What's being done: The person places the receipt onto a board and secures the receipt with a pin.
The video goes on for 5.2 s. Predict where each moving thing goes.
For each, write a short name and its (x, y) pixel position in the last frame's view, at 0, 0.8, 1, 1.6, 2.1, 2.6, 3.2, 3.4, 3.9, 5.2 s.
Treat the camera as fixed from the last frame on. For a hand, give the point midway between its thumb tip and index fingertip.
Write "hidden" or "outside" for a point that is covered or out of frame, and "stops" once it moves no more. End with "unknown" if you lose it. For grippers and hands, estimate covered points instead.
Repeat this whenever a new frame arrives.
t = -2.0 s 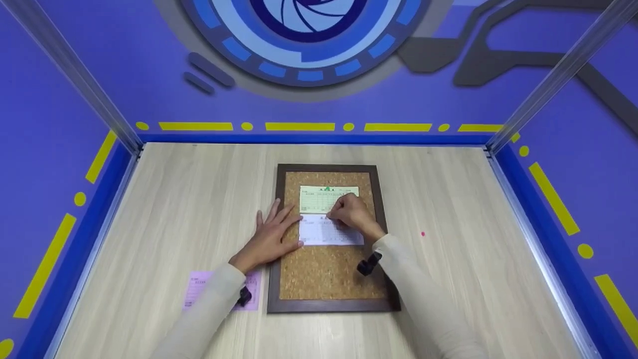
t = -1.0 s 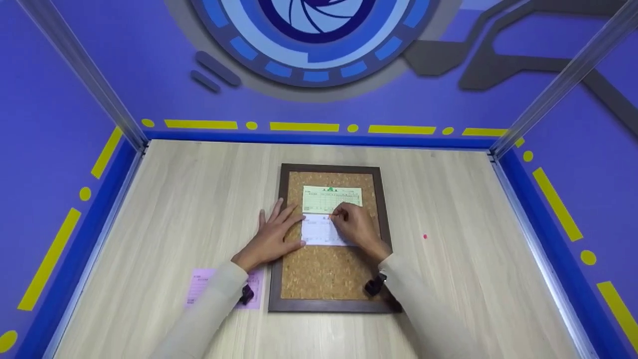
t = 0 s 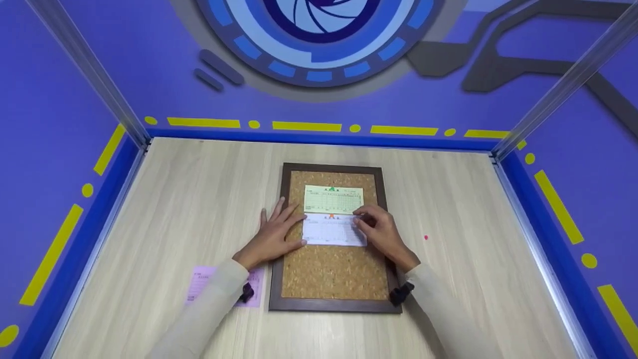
right hand: (358, 222) (374, 223) (377, 224) (389, 223) stops

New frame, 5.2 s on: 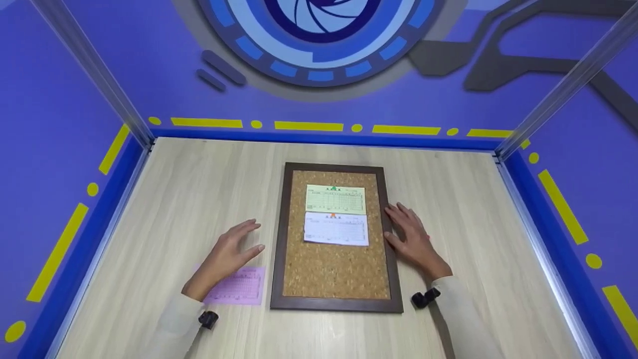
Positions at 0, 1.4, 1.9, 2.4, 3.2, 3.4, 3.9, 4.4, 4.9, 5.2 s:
left hand: (266, 239) (233, 257) (216, 266) (207, 264) (205, 272) stops

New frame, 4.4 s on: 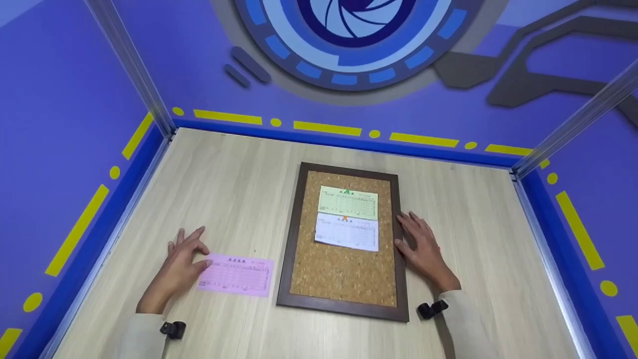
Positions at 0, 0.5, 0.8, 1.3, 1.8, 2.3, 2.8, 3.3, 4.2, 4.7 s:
pink receipt: (236, 275) (237, 274) (237, 273) (237, 274) (236, 272) (239, 262) (243, 257) (242, 243) (243, 236) (254, 235)
left hand: (212, 263) (211, 264) (211, 264) (212, 265) (212, 265) (215, 254) (225, 240) (222, 233) (222, 226) (232, 224)

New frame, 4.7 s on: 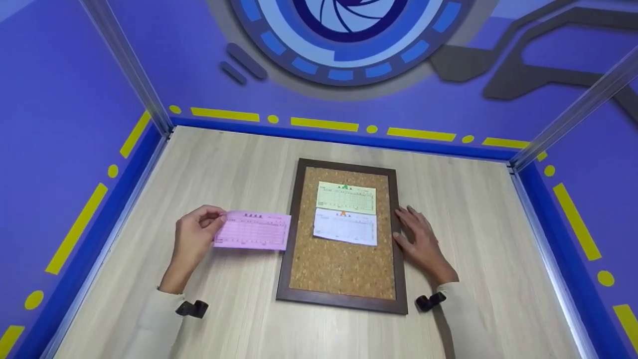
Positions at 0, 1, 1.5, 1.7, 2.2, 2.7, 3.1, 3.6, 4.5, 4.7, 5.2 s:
pink receipt: (252, 230) (275, 232) (286, 235) (290, 235) (295, 234) (305, 233) (312, 233) (322, 235) (345, 250) stops
left hand: (230, 220) (254, 220) (266, 223) (269, 223) (274, 222) (283, 220) (290, 220) (299, 221) (320, 238) stops
right hand: (397, 225) (398, 225) (398, 225) (398, 225) (391, 228) (358, 245) (347, 252) (356, 256) (378, 268) stops

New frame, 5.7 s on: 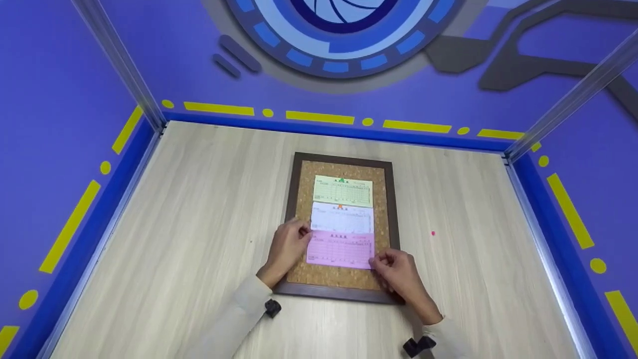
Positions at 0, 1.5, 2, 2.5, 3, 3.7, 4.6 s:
left hand: (315, 237) (314, 240) (314, 240) (314, 238) (318, 245) (317, 249) (317, 250)

